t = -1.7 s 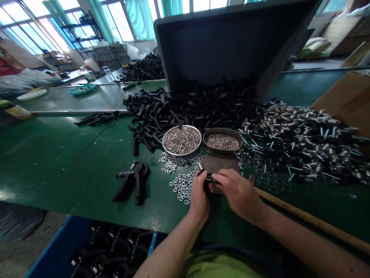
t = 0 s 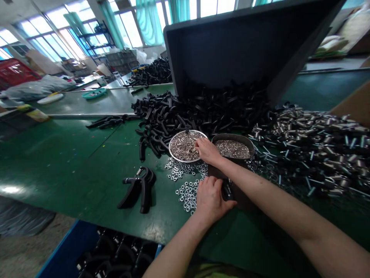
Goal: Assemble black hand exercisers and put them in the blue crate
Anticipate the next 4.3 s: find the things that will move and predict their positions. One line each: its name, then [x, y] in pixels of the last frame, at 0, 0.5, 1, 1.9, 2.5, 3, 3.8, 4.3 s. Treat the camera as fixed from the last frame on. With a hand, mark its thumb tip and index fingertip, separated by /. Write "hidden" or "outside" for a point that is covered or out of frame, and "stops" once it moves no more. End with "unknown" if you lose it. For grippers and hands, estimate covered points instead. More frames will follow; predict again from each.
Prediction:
black hand exerciser with spring: [226, 189] [227, 189] [227, 190] [230, 192] [230, 192] [227, 193] [231, 195] [231, 193]
wooden-handled hammer: [340, 251] [340, 251] [340, 251] [340, 251] [340, 251] [340, 251] [340, 251] [341, 239]
left hand: [236, 204]/[224, 185] [236, 205]/[225, 185] [233, 205]/[226, 184] [235, 206]/[230, 182] [236, 205]/[231, 182] [216, 175]/[227, 182] [239, 209]/[233, 185] [237, 208]/[228, 187]
right hand: [196, 148]/[195, 148] [193, 154]/[193, 155] [223, 164]/[219, 163] [241, 154]/[240, 156] [238, 150]/[236, 150] [239, 186]/[239, 187] [240, 189]/[235, 187] [294, 214]/[293, 212]

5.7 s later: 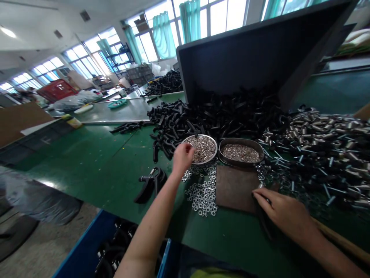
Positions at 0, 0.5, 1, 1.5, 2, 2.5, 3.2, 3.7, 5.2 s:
black hand exerciser with spring: [263, 212] [258, 209] [252, 213] [248, 214] [237, 205] [235, 209] [234, 207] [231, 201] [238, 202]
black hooked handle piece: hidden [169, 144] [229, 196] [229, 199] [223, 197] [225, 203] [228, 203] [222, 198] [228, 187]
left hand: [197, 152]/[195, 151] [185, 148]/[178, 142] [259, 218]/[241, 205] [261, 222]/[248, 207] [250, 215]/[226, 176] [250, 225]/[232, 184] [250, 223]/[236, 185] [198, 157]/[198, 156] [231, 188]/[229, 190]
right hand: [256, 194]/[252, 193] [255, 194]/[251, 193] [262, 198]/[254, 198] [255, 203]/[249, 205] [245, 197]/[238, 201] [235, 203]/[234, 211] [239, 198]/[239, 201] [208, 155]/[209, 157] [234, 177]/[235, 180]

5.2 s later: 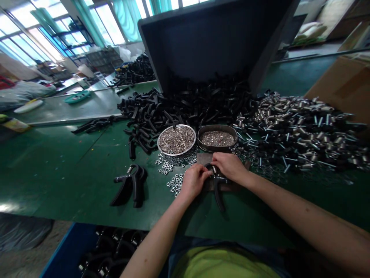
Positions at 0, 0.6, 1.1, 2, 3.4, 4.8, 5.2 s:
black hooked handle piece: [207, 172] [208, 174] [209, 172] [206, 171] [219, 182] [219, 182] [221, 180]
wooden-handled hammer: hidden [293, 199] [293, 194] [302, 207] [268, 187] [296, 203] [295, 195]
left hand: [209, 172]/[208, 174] [214, 174]/[212, 176] [213, 180]/[212, 180] [207, 181]/[211, 173] [210, 138]/[212, 138] [216, 173]/[213, 171] [217, 172]/[213, 170]
right hand: [212, 162]/[213, 164] [265, 185]/[266, 182] [261, 176]/[253, 167] [271, 196]/[259, 183] [223, 149]/[220, 148] [258, 181]/[256, 176] [270, 184]/[269, 181]

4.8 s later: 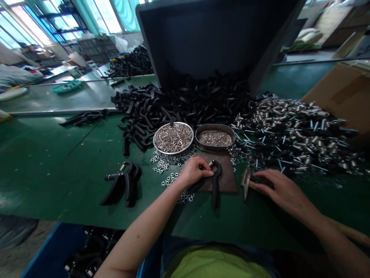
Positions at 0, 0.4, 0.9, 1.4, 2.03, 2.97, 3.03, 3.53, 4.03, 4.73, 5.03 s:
black hand exerciser with spring: [210, 180] [212, 179] [213, 178] [213, 179] [212, 179] [200, 175] [199, 177] [191, 178] [126, 180] [121, 179] [121, 179]
black hooked handle piece: [216, 182] [218, 180] [219, 180] [220, 181] [220, 183] [205, 178] [204, 181] [195, 182] [131, 179] hidden hidden
wooden-handled hammer: [292, 207] [291, 199] [260, 172] [263, 181] [269, 196] [263, 179] [263, 179] [267, 191] [279, 200] [288, 203] [288, 203]
left hand: [213, 174]/[210, 172] [214, 173]/[210, 170] [213, 173]/[211, 171] [213, 174]/[211, 171] [207, 184]/[202, 181] [193, 180]/[190, 179] [193, 183]/[189, 182] [181, 183]/[178, 183] [120, 173]/[116, 174] [191, 115]/[194, 113] [190, 104]/[187, 102]
right hand: [255, 183]/[253, 178] [267, 186]/[266, 184] [237, 163]/[228, 154] [241, 166]/[233, 159] [240, 181]/[228, 170] [247, 168]/[238, 157] [247, 167]/[237, 155] [245, 180]/[236, 165] [269, 200]/[261, 191] [261, 153]/[253, 150] [265, 122]/[258, 122]

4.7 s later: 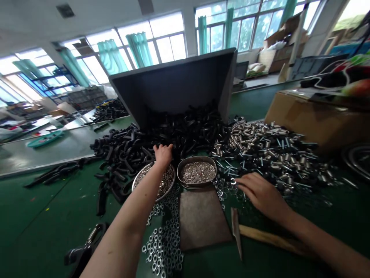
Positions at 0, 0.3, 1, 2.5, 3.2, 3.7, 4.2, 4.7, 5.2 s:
black slotted handle piece: hidden [155, 144] [159, 219] [171, 261] [184, 258] [201, 271] [202, 275] [194, 262] [200, 256]
metal coil spring: hidden hidden [232, 142] [203, 241] [203, 234] [208, 241] [208, 244] [196, 225] [206, 237]
left hand: [170, 153]/[173, 148] [163, 147]/[160, 144] [156, 220]/[162, 214] [195, 256]/[189, 247] [200, 250]/[199, 246] [222, 269]/[214, 254] outside/[210, 267] [192, 232]/[206, 244] [206, 245]/[210, 256]
right hand: [241, 185]/[234, 182] [238, 148]/[233, 148] [230, 140]/[235, 137] [196, 250]/[198, 236] [198, 243]/[198, 231] [204, 249]/[199, 242] [220, 215]/[217, 214] [212, 219]/[211, 222] [211, 221]/[208, 226]

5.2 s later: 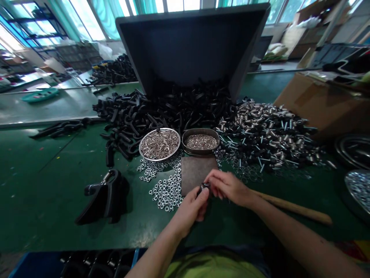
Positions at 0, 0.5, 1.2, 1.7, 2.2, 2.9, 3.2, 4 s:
black slotted handle piece: [201, 195] [189, 196] [188, 191] [185, 185] [191, 179] [195, 181] stops
metal coil spring: [206, 184] [186, 174] [183, 173] [180, 169] [193, 170] hidden hidden hidden
adjusting screw with black knob: hidden [235, 144] [197, 183] [193, 181] [195, 183] [198, 186] stops
left hand: [207, 187]/[208, 196] [184, 175]/[193, 184] [188, 178]/[190, 182] [186, 174]/[185, 175] [203, 186]/[190, 176] [204, 192]/[196, 176] [205, 192]/[196, 175] [203, 191]/[196, 179]
right hand: [212, 174]/[208, 178] [237, 149]/[234, 145] [197, 180]/[194, 177] [194, 179]/[193, 177] [180, 156]/[182, 158] [161, 153]/[162, 153] [160, 150]/[160, 151] [195, 175]/[193, 177]

